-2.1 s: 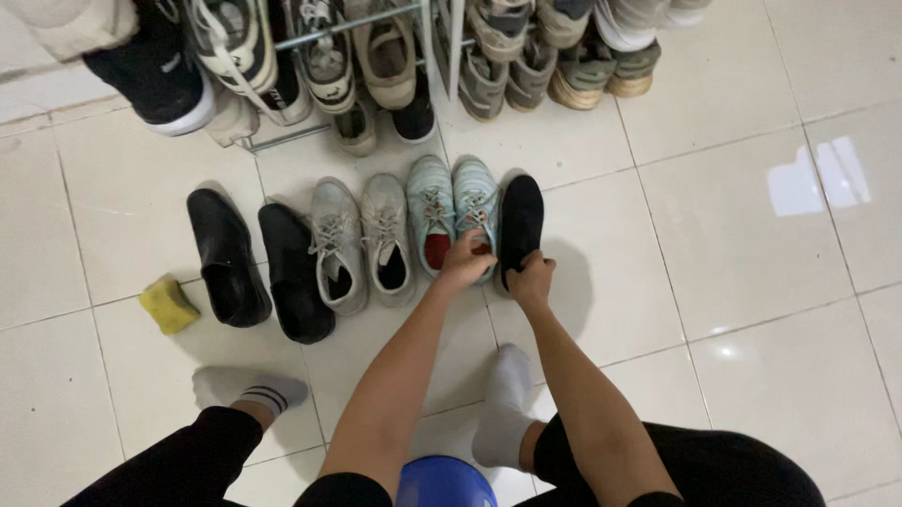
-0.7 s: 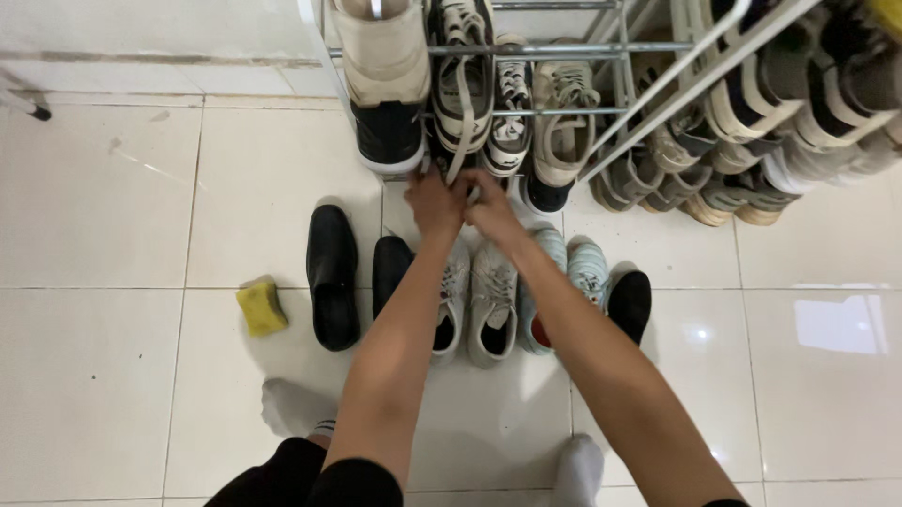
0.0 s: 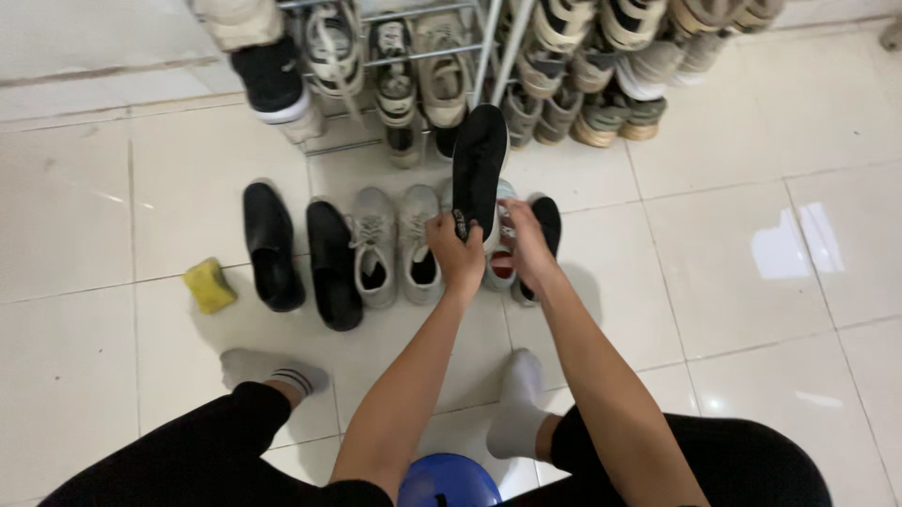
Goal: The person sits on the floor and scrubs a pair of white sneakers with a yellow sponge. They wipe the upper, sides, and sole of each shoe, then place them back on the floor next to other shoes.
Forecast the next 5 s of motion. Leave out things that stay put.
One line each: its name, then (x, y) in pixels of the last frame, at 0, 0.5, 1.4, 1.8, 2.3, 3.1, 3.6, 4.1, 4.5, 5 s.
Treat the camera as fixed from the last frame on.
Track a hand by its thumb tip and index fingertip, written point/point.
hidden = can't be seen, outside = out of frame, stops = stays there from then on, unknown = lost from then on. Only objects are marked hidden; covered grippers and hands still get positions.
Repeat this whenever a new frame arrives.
black slip-on shoe: (544, 232) (544, 249) (588, 259) (582, 239) stops
black slip-on shoe: (478, 169) (529, 234) (551, 247) (541, 226) stops
black and white lace-up sneaker: (393, 73) (393, 73) (393, 73) (393, 73) (396, 52) (372, 138) (299, 239) (294, 232) stops
black and white lace-up sneaker: (333, 49) (333, 49) (333, 49) (333, 49) (333, 49) (333, 49) (333, 49) (333, 49) outside (328, 49)
left hand: (474, 223)/(460, 217) (513, 256)/(499, 252) (552, 297)/(540, 289) (514, 235)/(510, 227) (425, 119)/(413, 93) (369, 213)/(374, 191) (308, 290)/(307, 275) (321, 254)/(294, 240) (356, 125)/(343, 107) (357, 136)/(346, 133)
right hand: (511, 208)/(501, 205) (518, 300)/(531, 281) (588, 304)/(584, 297) (570, 233)/(573, 217) (436, 128)/(440, 100) (381, 189)/(398, 173) (320, 264)/(329, 250) (358, 217)/(364, 191) (368, 78)/(365, 13) (384, 136)/(373, 106)

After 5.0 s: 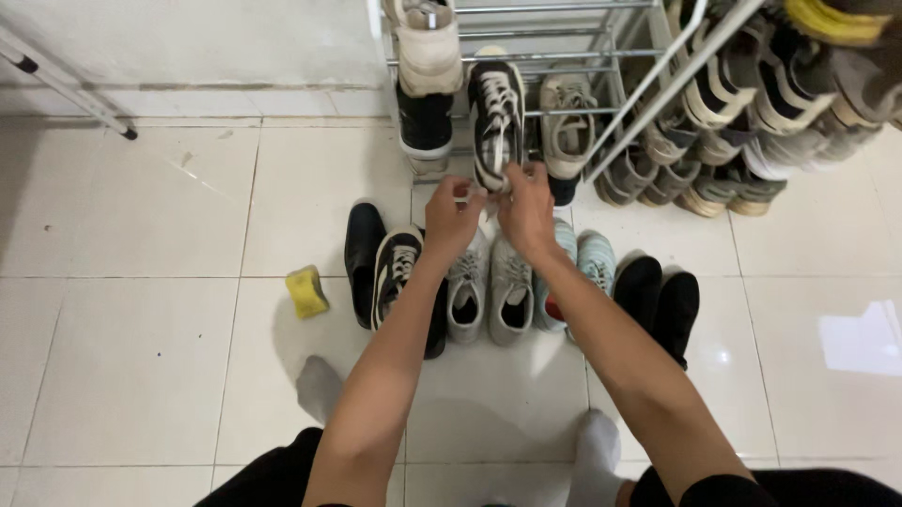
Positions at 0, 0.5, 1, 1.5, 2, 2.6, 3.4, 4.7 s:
black and white lace-up sneaker: (495, 121) (462, 244) (450, 281) (440, 287) stops
black running shoe with white sole: (424, 120) (424, 120) (424, 120) (424, 120) (430, 103) (474, 187) (503, 279) (487, 280)
left hand: (482, 192)/(468, 185) (459, 280)/(442, 272) (444, 317)/(431, 307) (446, 200)/(419, 168) (442, 135)/(422, 100) (486, 256)/(465, 230) (510, 290)/(494, 269) (565, 243)/(562, 197)
right hand: (508, 196)/(506, 169) (464, 312)/(467, 291) (447, 340)/(450, 316) (454, 189)/(475, 145) (441, 149)/(445, 98) (486, 262)/(487, 222) (539, 289)/(538, 258) (571, 220)/(575, 210)

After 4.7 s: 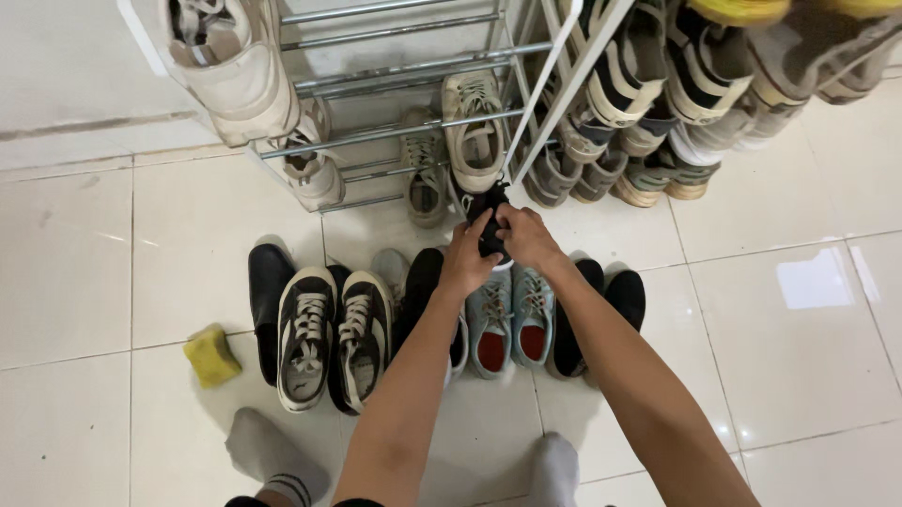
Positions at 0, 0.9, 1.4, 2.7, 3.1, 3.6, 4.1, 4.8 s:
black running shoe with white sole: (488, 223) (484, 308) stops
beige sneaker with pale green laces: (475, 130) (475, 130) (475, 130) (543, 263) (546, 315) (547, 312) (571, 304) (571, 304)
left hand: (499, 261)/(489, 213) (486, 356)/(483, 331) (487, 296)/(478, 270) (542, 304)/(520, 266) (529, 365)/(526, 333) (522, 344)/(522, 323) (444, 255)/(440, 237) (425, 240)/(415, 226)
right hand: (501, 235)/(504, 224) (494, 334)/(511, 316) (519, 268)/(517, 272) (560, 318)/(570, 294) (546, 353)/(553, 334) (547, 338)/(582, 315) (473, 267)/(475, 236) (450, 227)/(444, 211)

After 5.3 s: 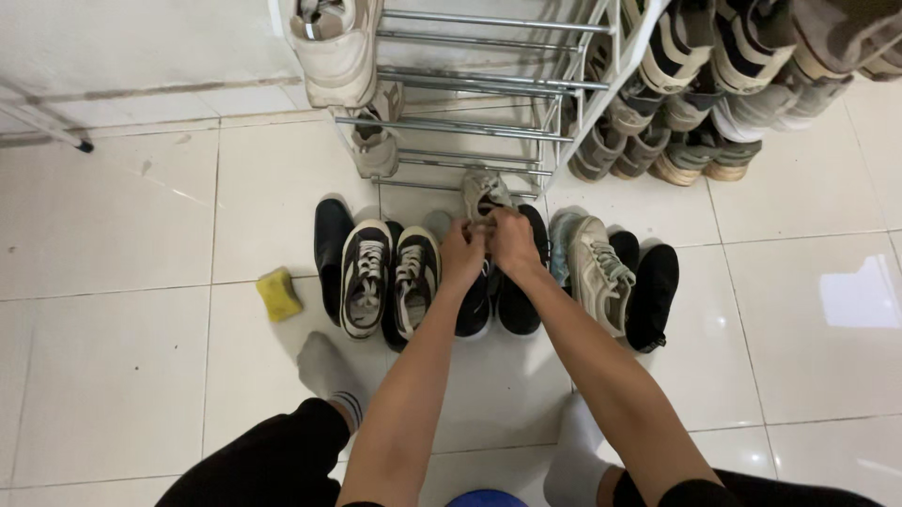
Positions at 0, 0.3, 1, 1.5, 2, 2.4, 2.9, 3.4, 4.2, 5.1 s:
beige sneaker with pale green laces: (600, 275) (600, 275) (600, 285) (599, 289) (604, 294) stops
beige sneaker with pale green laces: (486, 204) (506, 236) (671, 297) (637, 303) (658, 299) stops
white sneaker with tan stripes: (335, 49) (335, 49) (335, 49) (335, 49) (335, 49) (335, 49) (335, 49) (335, 49) (374, 9) (532, 185)
left hand: (479, 228)/(468, 221) (510, 247)/(483, 235) (621, 351)/(617, 328) (588, 347)/(598, 330) (555, 247)/(555, 224) (475, 185)/(482, 139) (476, 164)/(487, 122) (482, 145)/(488, 115) (361, 66)/(359, 67) (533, 232)/(504, 179)
right hand: (488, 228)/(489, 220) (535, 278)/(523, 265) (669, 337)/(691, 304) (632, 332)/(650, 311) (605, 253)/(622, 227) (544, 183)/(580, 167) (546, 144)/(583, 127) (507, 136)/(533, 109) (403, 4)/(403, 17) (561, 239)/(571, 201)

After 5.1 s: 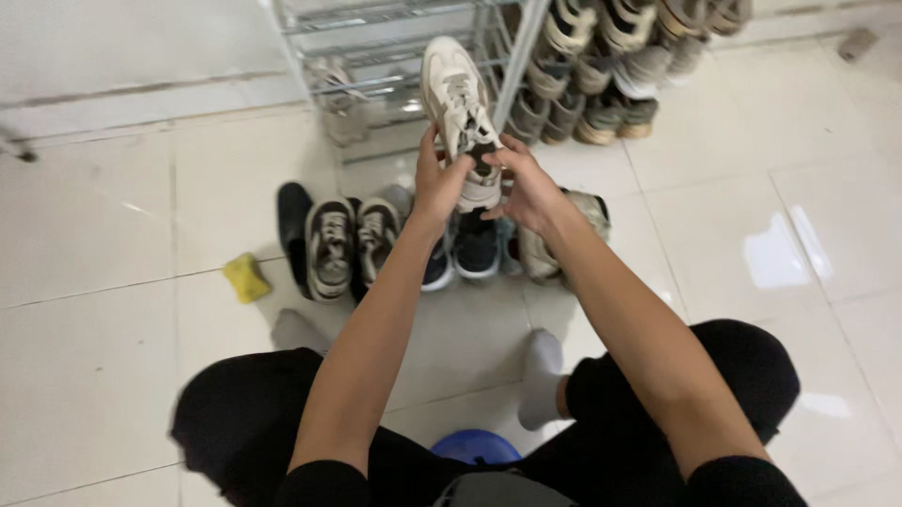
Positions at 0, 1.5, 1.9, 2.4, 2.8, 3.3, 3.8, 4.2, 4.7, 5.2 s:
white sneaker with tan stripes: (461, 120) (529, 221) stops
white sneaker with tan stripes: (337, 101) (337, 101) (337, 101) (342, 95) (354, 124) (391, 202) (398, 228) (396, 230) (405, 216) (405, 216)
yellow sponge: (247, 277) (247, 277) (247, 277) (247, 277) (247, 277) (247, 277) (247, 277) (247, 277) (247, 277) (238, 254)
left hand: (467, 163)/(439, 125) (438, 179)/(435, 167) (346, 151)/(340, 137) (339, 125)/(322, 103) (345, 127)/(325, 115) (391, 200)/(371, 193) (392, 248)/(377, 240) (354, 249)/(348, 243) (280, 227)/(283, 221) (248, 263)/(234, 258)
right hand: (490, 161)/(498, 137) (462, 186)/(472, 166) (380, 155)/(380, 127) (359, 137)/(357, 116) (380, 169)/(373, 147) (406, 232)/(400, 214) (414, 267)/(408, 218) (413, 248)/(408, 200) (331, 243)/(321, 211) (268, 246)/(257, 221)

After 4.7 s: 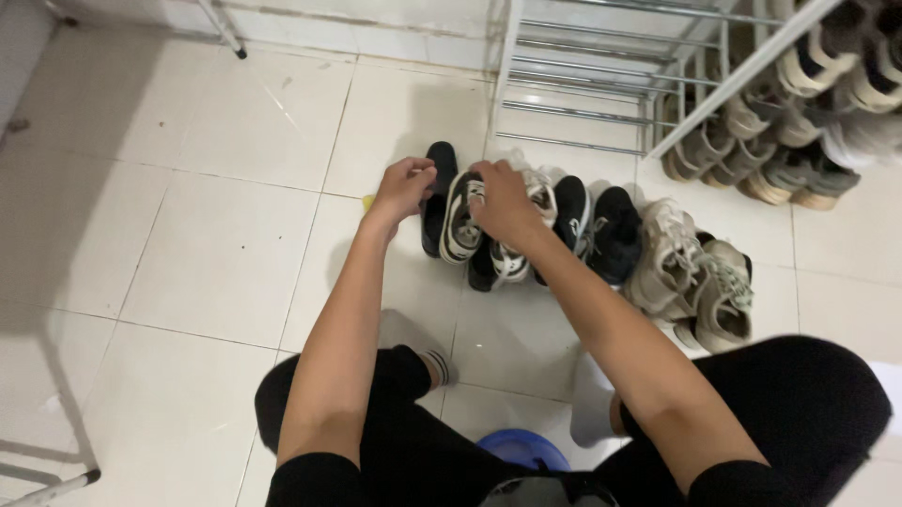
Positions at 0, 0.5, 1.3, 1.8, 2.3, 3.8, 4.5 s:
white sneaker with tan stripes: (531, 204) (531, 204) (531, 204) (523, 195) (537, 162) (601, 82) (623, 54)
yellow sponge: (368, 203) (373, 186) (407, 152) (477, 172) (486, 185) (544, 88) (625, 20)
left hand: (432, 171)/(433, 167) (377, 196)/(366, 188) (403, 135)/(393, 140) (467, 155)/(471, 159) (480, 162)/(487, 163) (540, 52)/(516, 41) (625, 54)/(639, 6)
right hand: (474, 201)/(474, 168) (401, 186)/(398, 161) (445, 135)/(445, 111) (533, 186)/(534, 172) (551, 185)/(565, 175) (629, 162)/(689, 88) (657, 119)/(708, 62)

